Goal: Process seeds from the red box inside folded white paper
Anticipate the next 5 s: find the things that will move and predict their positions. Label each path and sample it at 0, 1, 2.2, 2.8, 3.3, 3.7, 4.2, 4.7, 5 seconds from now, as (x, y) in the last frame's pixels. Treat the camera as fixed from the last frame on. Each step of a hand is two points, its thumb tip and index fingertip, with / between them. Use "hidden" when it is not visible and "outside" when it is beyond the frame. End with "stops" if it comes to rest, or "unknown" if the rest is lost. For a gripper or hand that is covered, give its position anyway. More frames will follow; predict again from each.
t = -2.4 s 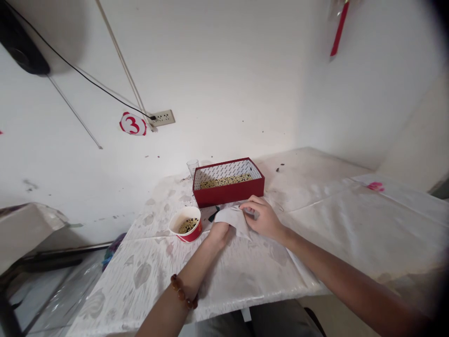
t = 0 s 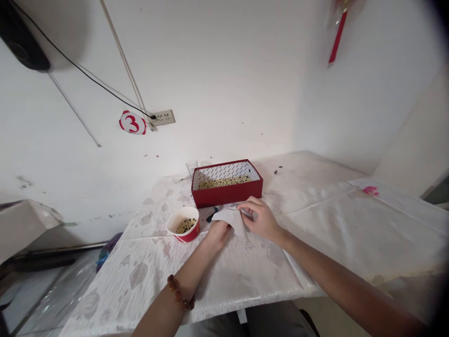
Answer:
folded white paper: (231, 219) (230, 221) (230, 216) (233, 217) (237, 220) (240, 222) (241, 226) (243, 224) (241, 216)
left hand: (236, 215)/(234, 211) (235, 215)/(232, 211) (238, 219)/(234, 211) (240, 212)/(237, 210) (237, 217)/(233, 216) (245, 218)/(237, 212) (244, 216)/(240, 213) stops
right hand: (243, 212)/(237, 211) (244, 215)/(237, 214) (243, 212)/(240, 210) (240, 204)/(240, 206) (190, 215)/(190, 213) (236, 175)/(236, 176) stops

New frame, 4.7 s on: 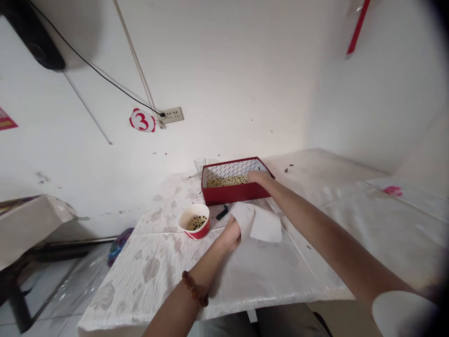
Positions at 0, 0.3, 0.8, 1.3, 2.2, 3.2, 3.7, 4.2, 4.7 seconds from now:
folded white paper: (256, 222) (253, 214) (250, 210) (243, 213) (242, 214) stops
small dark seed: hidden hidden (264, 193) (249, 203) (252, 208) stops
left hand: (255, 212)/(251, 209) (255, 212)/(251, 207) (252, 212)/(247, 203) (248, 210)/(243, 208) (248, 214)/(242, 208) (252, 213)/(249, 210) (254, 213)/(251, 208) (251, 208)/(250, 208) (247, 211)/(244, 207)
right hand: (243, 178)/(246, 174) (244, 175)/(246, 174) (266, 190)/(263, 182) (252, 206)/(248, 199) (255, 209)/(251, 208) (256, 211)/(252, 209) (257, 213)/(252, 210) (256, 213)/(251, 210) (256, 212)/(249, 209)

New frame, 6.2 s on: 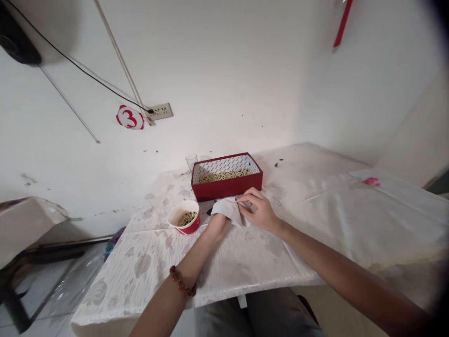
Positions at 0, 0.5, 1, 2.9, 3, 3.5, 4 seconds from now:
folded white paper: (228, 210) (230, 211) hidden (230, 210) (230, 210) (229, 211) (240, 222)
right hand: (241, 204)/(237, 203) (242, 204)/(237, 202) (241, 203)/(235, 200) (242, 203)/(237, 202) (241, 204)/(237, 202) (235, 199)/(232, 199) (196, 192)/(198, 195)

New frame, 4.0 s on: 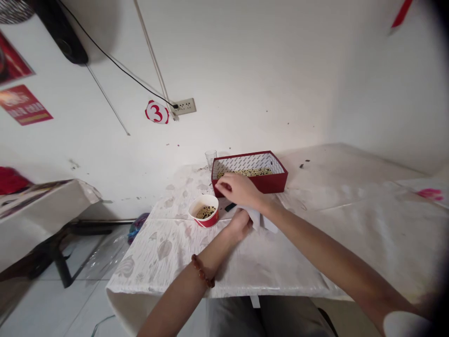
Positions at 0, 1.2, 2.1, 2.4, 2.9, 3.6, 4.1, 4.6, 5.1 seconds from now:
folded white paper: (260, 220) (270, 230) stops
small black strip: (230, 207) (236, 198) hidden hidden (240, 198) (254, 201) (257, 203) stops
left hand: (260, 203)/(258, 202) (238, 211)/(245, 196) (230, 207)/(234, 201) (239, 208)/(240, 205) (237, 203)/(240, 198) (255, 197)/(253, 196) (256, 200)/(254, 200) (256, 199)/(253, 197) (256, 198)/(252, 197)
right hand: (218, 185)/(219, 189) (256, 177)/(259, 173) (260, 184)/(263, 183) (259, 181)/(260, 180) (261, 156)/(259, 158) (257, 198)/(255, 198) (259, 197)/(257, 196) (257, 200)/(256, 198) (260, 197)/(257, 196)

